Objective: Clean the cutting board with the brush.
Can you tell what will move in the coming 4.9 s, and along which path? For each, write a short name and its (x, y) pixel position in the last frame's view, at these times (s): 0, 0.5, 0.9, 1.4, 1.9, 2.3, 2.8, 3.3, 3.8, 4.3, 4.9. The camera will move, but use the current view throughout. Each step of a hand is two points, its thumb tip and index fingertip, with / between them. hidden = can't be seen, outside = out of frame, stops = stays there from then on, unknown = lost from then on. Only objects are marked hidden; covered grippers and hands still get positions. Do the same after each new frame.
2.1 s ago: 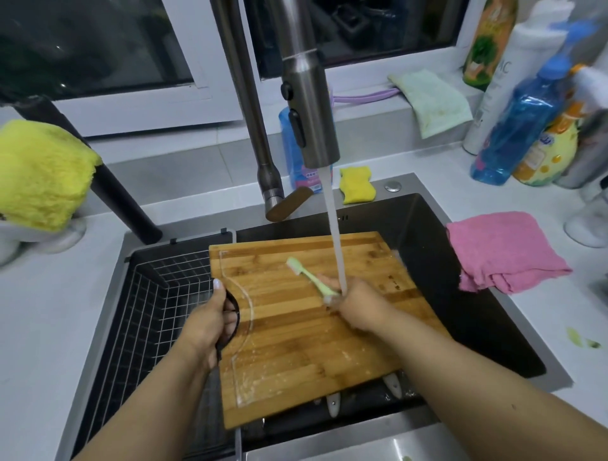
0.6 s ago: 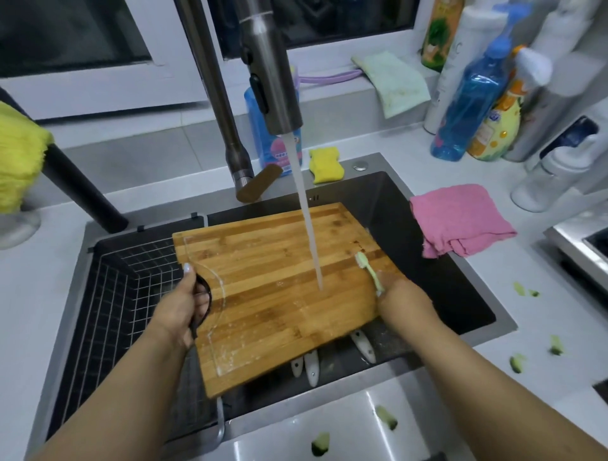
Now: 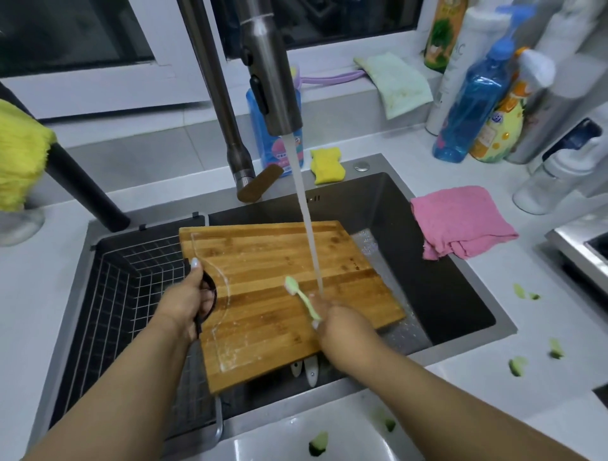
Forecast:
wooden cutting board: (280, 293) (307, 289) (310, 294) (305, 296) (308, 295) (299, 294) stops
light green brush: (305, 300) (312, 279) (287, 283) (290, 264) (264, 255) (307, 253) (327, 230) (312, 182) (244, 274) (219, 290) (211, 295)
metal pull-out faucet spray head: (271, 76) (271, 76) (271, 76) (271, 76) (271, 76) (271, 76) (271, 76) (271, 76) (271, 76) (271, 76) (251, 170)
left hand: (200, 256)/(209, 283) (236, 240)/(239, 269) (243, 249)/(249, 276) (233, 254)/(244, 273) (239, 249)/(245, 273) (237, 252)/(240, 275) (239, 266)/(237, 276) (230, 267)/(243, 269) (242, 253)/(254, 270) (224, 261)/(231, 285) (217, 267)/(223, 286)
right hand: (320, 318)/(314, 298) (326, 304)/(321, 274) (304, 308)/(296, 279) (303, 289)/(296, 258) (278, 281)/(269, 245) (304, 275)/(308, 264) (336, 247)/(329, 239) (316, 187)/(304, 167) (240, 297)/(245, 272) (281, 223)/(284, 235) (227, 175)/(233, 172)

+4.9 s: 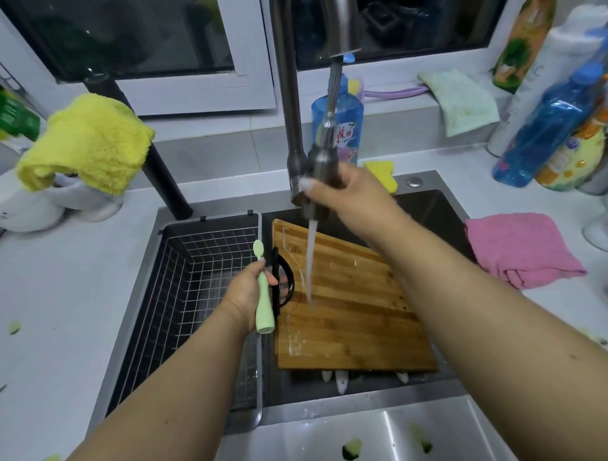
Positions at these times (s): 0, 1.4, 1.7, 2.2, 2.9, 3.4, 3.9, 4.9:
light green brush: (263, 289) (263, 292) (262, 293) (264, 293) (263, 294) (264, 295) (266, 295) (348, 269)
metal pull-out faucet spray head: (320, 179) (311, 207) (347, 203) (328, 189) (377, 180) (348, 182) (349, 97) (346, 101)
left hand: (269, 264)/(276, 282) (265, 266)/(271, 286) (270, 271)/(272, 282) (274, 272)/(281, 285) (271, 273)/(274, 285) (269, 270)/(273, 288) (271, 265)/(277, 291) (299, 245)/(272, 265)
right hand: (300, 182)/(302, 179) (295, 220)/(303, 191) (333, 219)/(334, 186) (311, 202)/(319, 164) (365, 198)/(362, 155) (327, 194)/(349, 151) (328, 94)/(349, 64) (353, 294)/(354, 295)

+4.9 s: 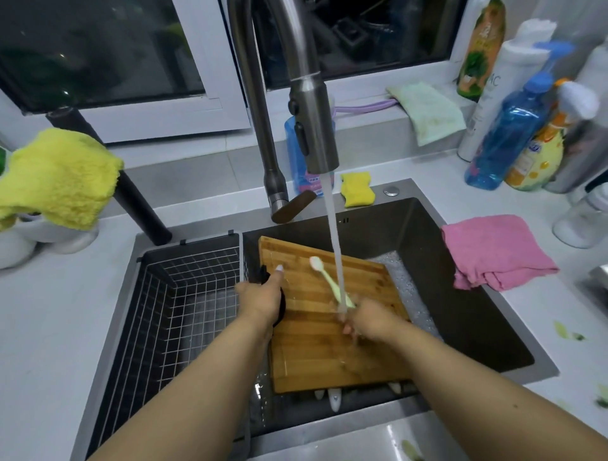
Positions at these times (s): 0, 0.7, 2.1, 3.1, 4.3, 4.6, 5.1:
wooden cutting board: (333, 321) (338, 306) (333, 264) (330, 317) (324, 315) stops
light green brush: (333, 283) (411, 266) (451, 264) (363, 285) (285, 283) (295, 273) (339, 283)
left hand: (280, 264)/(256, 285) (270, 248)/(275, 276) (211, 238)/(210, 239) (265, 287)/(272, 295) (262, 292)/(265, 272) stops
right hand: (339, 308)/(340, 309) (406, 283)/(419, 293) (440, 253)/(427, 265) (372, 293)/(380, 306) (293, 304)/(294, 279) (299, 292)/(299, 278) (346, 309)/(353, 298)

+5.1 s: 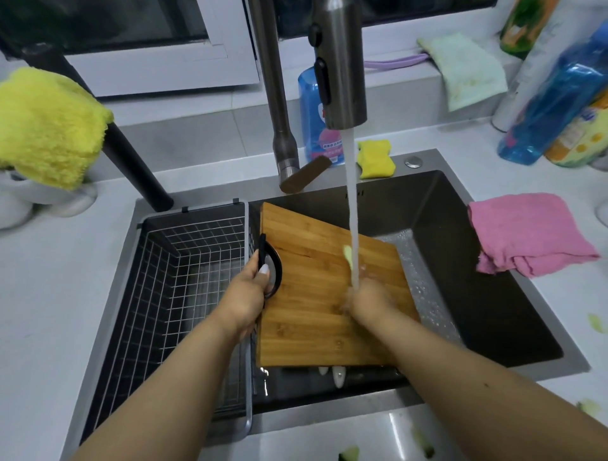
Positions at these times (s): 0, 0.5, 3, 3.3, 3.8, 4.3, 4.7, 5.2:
wooden cutting board: (331, 290) (332, 293) (346, 282) (348, 284) (350, 286) (336, 284) (339, 284) (334, 285)
light green brush: (351, 260) (344, 275) (423, 285) (395, 296) (355, 295) (337, 305) (308, 328) (333, 281)
left hand: (267, 265)/(268, 247) (266, 264)/(271, 254) (277, 269)/(273, 272) (270, 266)/(268, 270) (272, 266)/(269, 271) (263, 258)/(268, 259) stops
right hand: (356, 288)/(364, 277) (355, 299)/(355, 283) (436, 292)/(441, 298) (411, 307)/(400, 303) (368, 309)/(361, 292) (353, 319)/(338, 301) (332, 342)/(310, 320) (348, 296)/(338, 291)

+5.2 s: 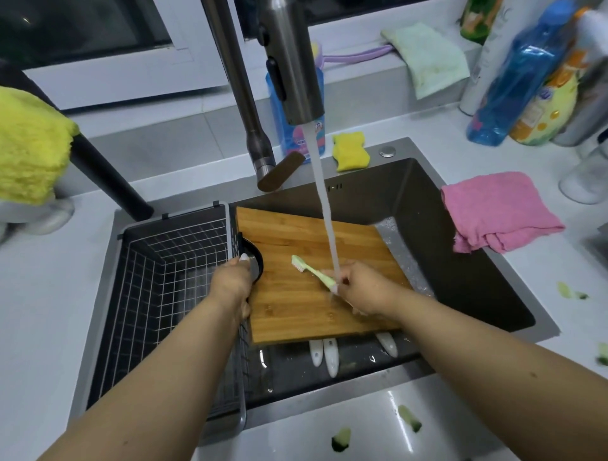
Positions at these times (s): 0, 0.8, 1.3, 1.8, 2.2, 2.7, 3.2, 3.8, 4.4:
wooden cutting board: (318, 278) (318, 280) (326, 277) (332, 281) (328, 282) stops
light green brush: (316, 273) (307, 242) (305, 291) (283, 267) (250, 282) (244, 295) stops
metal pull-out faucet spray head: (291, 62) (291, 62) (291, 62) (291, 62) (291, 62) (291, 62) (288, 68) (269, 153) (265, 133)
left hand: (247, 257)/(252, 255) (247, 260)/(250, 257) (246, 261)/(246, 255) (255, 266)/(269, 260) (254, 258)/(263, 274) (245, 268)/(246, 287) stops
right hand: (331, 286)/(322, 282) (311, 250)/(304, 238) (314, 310)/(305, 290) (287, 288)/(293, 271) (252, 310)/(253, 275) (296, 110)/(334, 91) (258, 65)/(282, 54) (235, 176)/(257, 139) (237, 150)/(258, 117)

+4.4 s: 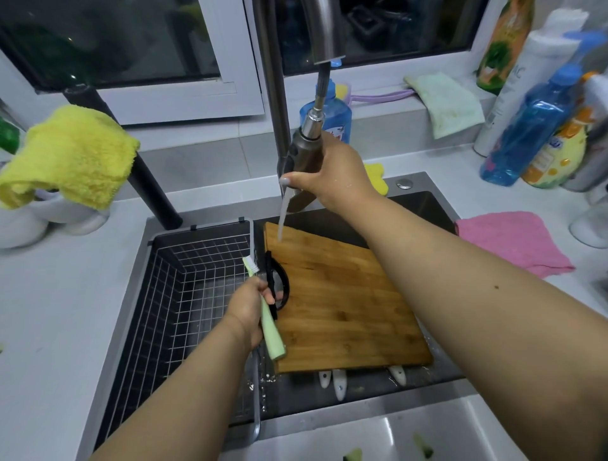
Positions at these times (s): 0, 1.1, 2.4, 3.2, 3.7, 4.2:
light green brush: (265, 309) (264, 310) (271, 307) (279, 299) (297, 280) (327, 280)
metal pull-out faucet spray head: (301, 162) (319, 181) (339, 166) (334, 106) stops
left hand: (267, 283)/(269, 299) (265, 279)/(268, 303) (268, 281)/(277, 298) (267, 273)/(293, 299) (269, 257)/(300, 293) (272, 271)/(276, 285)
right hand: (277, 175)/(297, 148) (301, 203)/(310, 180) (324, 189)/(334, 158) (372, 111)/(341, 127) (304, 302)/(313, 298) (335, 296)/(335, 299)

